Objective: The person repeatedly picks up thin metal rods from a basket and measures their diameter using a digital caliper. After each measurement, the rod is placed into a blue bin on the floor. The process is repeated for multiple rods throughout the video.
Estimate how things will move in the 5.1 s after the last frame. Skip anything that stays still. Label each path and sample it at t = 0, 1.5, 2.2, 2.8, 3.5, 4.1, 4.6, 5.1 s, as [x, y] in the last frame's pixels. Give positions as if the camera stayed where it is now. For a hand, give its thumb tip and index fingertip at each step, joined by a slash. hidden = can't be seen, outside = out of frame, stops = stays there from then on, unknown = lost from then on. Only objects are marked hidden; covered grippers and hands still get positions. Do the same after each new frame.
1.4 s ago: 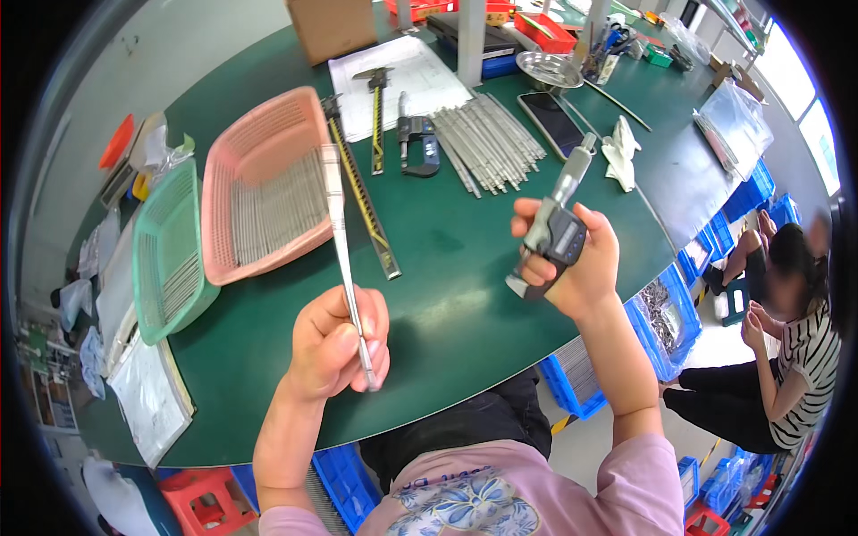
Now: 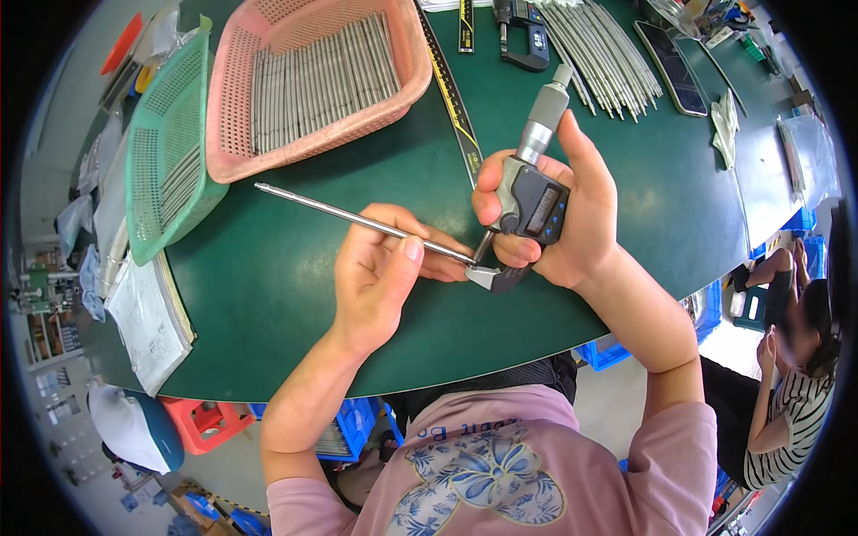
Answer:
thin metal rod: [367, 222] [369, 222] [367, 228] [371, 224] [366, 235] [374, 230] [369, 238] [377, 239]
left hand: [415, 239]/[418, 229] [443, 264]/[415, 230] [444, 265]/[417, 233] [446, 260]/[416, 228] [444, 267]/[416, 235] [446, 265]/[423, 232] [446, 273]/[423, 237] [453, 275]/[429, 243]
right hand: [572, 113]/[491, 183] [547, 160]/[488, 178] [571, 114]/[491, 191] [572, 112]/[489, 189] [559, 119]/[487, 182] [566, 113]/[487, 191] [553, 120]/[483, 189] [568, 117]/[492, 194]

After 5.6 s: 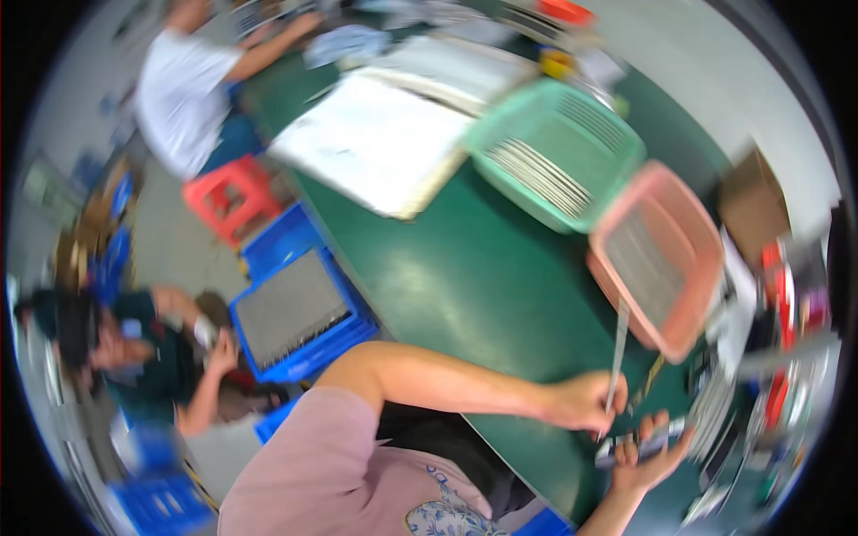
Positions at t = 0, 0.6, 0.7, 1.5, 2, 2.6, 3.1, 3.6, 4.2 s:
grey digital micrometer: [643, 444] hidden hidden hidden [653, 395] [652, 437] [641, 434] stops
thin metal rod: [617, 364] hidden hidden hidden [645, 320] [591, 371] [592, 379] [591, 380] [600, 377]
left hand: [609, 430]/[618, 413] [664, 416]/[666, 420] [667, 413]/[669, 416] [673, 399]/[679, 394] [668, 375]/[667, 364] [608, 410]/[602, 407] [598, 420]/[594, 416] stops
right hand: [692, 430]/[663, 424] [752, 386]/[731, 373] [751, 377]/[729, 365] [733, 377]/[715, 373] [683, 369]/[670, 360] [695, 420]/[657, 411] [680, 412]/[640, 409] [683, 414]/[640, 411] [690, 417]/[642, 411]

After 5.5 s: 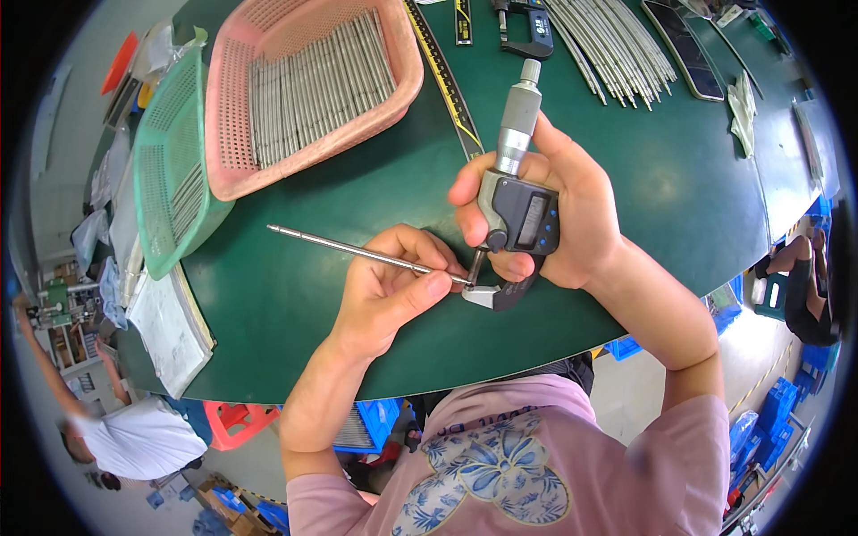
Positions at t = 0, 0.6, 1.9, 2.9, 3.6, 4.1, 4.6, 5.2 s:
grey digital micrometer: [517, 212] [519, 215] [516, 219] [517, 221] [514, 220] [514, 226] [518, 224] [575, 230]
thin metal rod: [370, 253] [369, 261] [367, 267] [365, 272] [365, 274] [366, 280] [369, 278] [508, 213]
left hand: [445, 280]/[436, 264] [449, 288]/[442, 266] [449, 288]/[439, 276] [453, 299]/[443, 279] [448, 292]/[441, 275] [449, 303]/[442, 278] [452, 295]/[449, 276] [484, 300]/[501, 295]
right hand: [543, 106]/[463, 196] [543, 106]/[472, 207] [538, 110]/[467, 215] [539, 112]/[466, 213] [532, 113]/[459, 208] [529, 113]/[462, 221] [543, 108]/[470, 217] [619, 184]/[478, 147]

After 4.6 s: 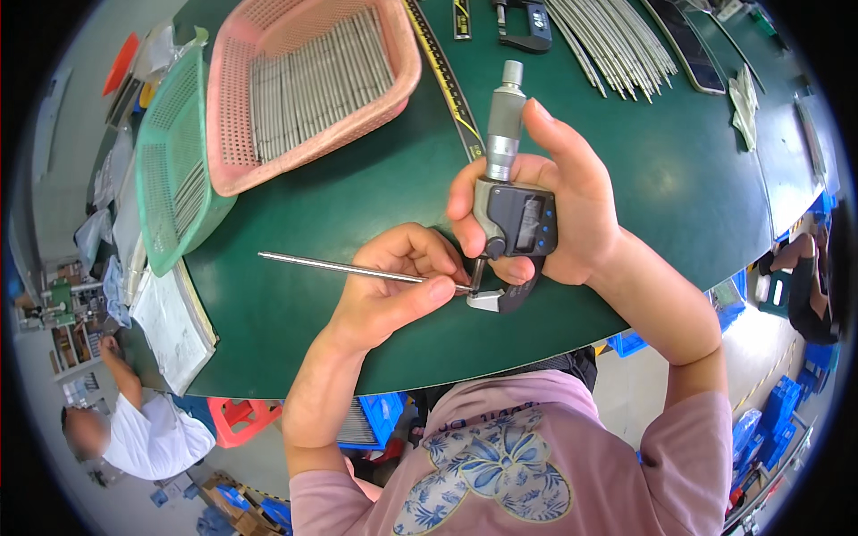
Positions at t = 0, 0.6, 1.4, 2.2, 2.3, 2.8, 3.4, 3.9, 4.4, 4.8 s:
grey digital micrometer: [513, 216] [570, 220] [522, 212] [537, 201] [535, 202] [533, 211] [528, 216] stops
thin metal rod: [366, 271] [505, 205] [359, 215] [372, 262] [373, 263] [378, 268] [379, 264] [378, 252] [377, 261] [378, 263]
left hand: [448, 288]/[446, 269] [482, 294]/[499, 289] [393, 257]/[402, 192] [433, 257]/[441, 260] [434, 260]/[441, 263] [443, 273]/[447, 270] [442, 274]/[442, 266] [454, 279]/[445, 266] [459, 285]/[445, 268] [461, 292]/[450, 269]
right hand: [537, 99]/[465, 209] [612, 171]/[472, 138] [565, 156]/[486, 161] [557, 102]/[487, 179] [552, 105]/[485, 179] [551, 103]/[482, 198] [555, 102]/[483, 200] [568, 104]/[474, 216] [549, 112]/[477, 203] [545, 104]/[481, 209]

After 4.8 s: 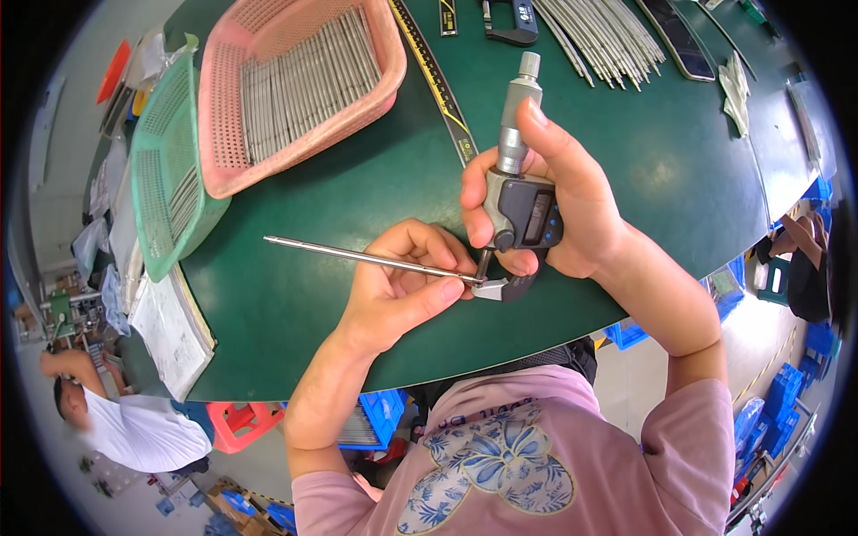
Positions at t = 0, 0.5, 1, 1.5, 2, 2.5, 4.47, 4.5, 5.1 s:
grey digital micrometer: [521, 209] [521, 203] [520, 203] [521, 204] [521, 204] [522, 204] [532, 193] [535, 193] [502, 204]
thin metal rod: [374, 259] [379, 245] [375, 256] [376, 254] [373, 256] [373, 254] [258, 182] [235, 180] [196, 211]
left hand: [457, 284]/[445, 262] [456, 269]/[448, 258] [461, 283]/[449, 257] [459, 279]/[450, 261] [456, 277]/[448, 263] [452, 267]/[447, 260] [298, 246]/[299, 210] [262, 243]/[268, 208] [184, 223]/[187, 220]
right hand: [534, 93]/[474, 200] [551, 90]/[471, 193] [539, 94]/[468, 192] [539, 94]/[469, 196] [544, 93]/[473, 194] [542, 93]/[473, 198] [557, 95]/[489, 176] [561, 94]/[492, 174] [530, 101]/[455, 187]

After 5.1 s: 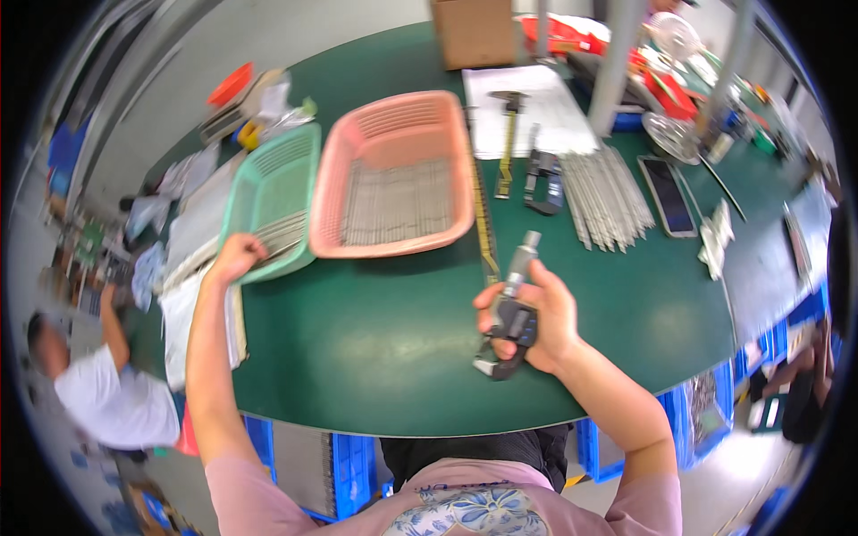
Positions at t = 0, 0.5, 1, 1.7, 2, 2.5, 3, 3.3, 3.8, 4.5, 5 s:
grey digital micrometer: [512, 319] [486, 314] [480, 309] [488, 301] [488, 297] [503, 330] [537, 301] [535, 307] [531, 309] stops
thin metal rod: hidden hidden hidden hidden [401, 159] [400, 299] [417, 319] [425, 324] stops
left hand: [259, 254]/[262, 253] [420, 157]/[429, 134] [427, 146]/[425, 136] [400, 191]/[394, 198] [401, 157]/[402, 168] [435, 316]/[438, 304] [463, 332]/[465, 326] [470, 342]/[471, 335] [472, 346]/[472, 338] stops
right hand: [543, 257]/[486, 302] [504, 259]/[464, 306] [489, 271]/[462, 307] [498, 262]/[476, 295] [490, 271]/[472, 291] [490, 321]/[486, 319] [565, 243]/[511, 287] [558, 250]/[510, 290] [555, 248]/[505, 295] [555, 248]/[500, 299] [557, 248]/[503, 302]

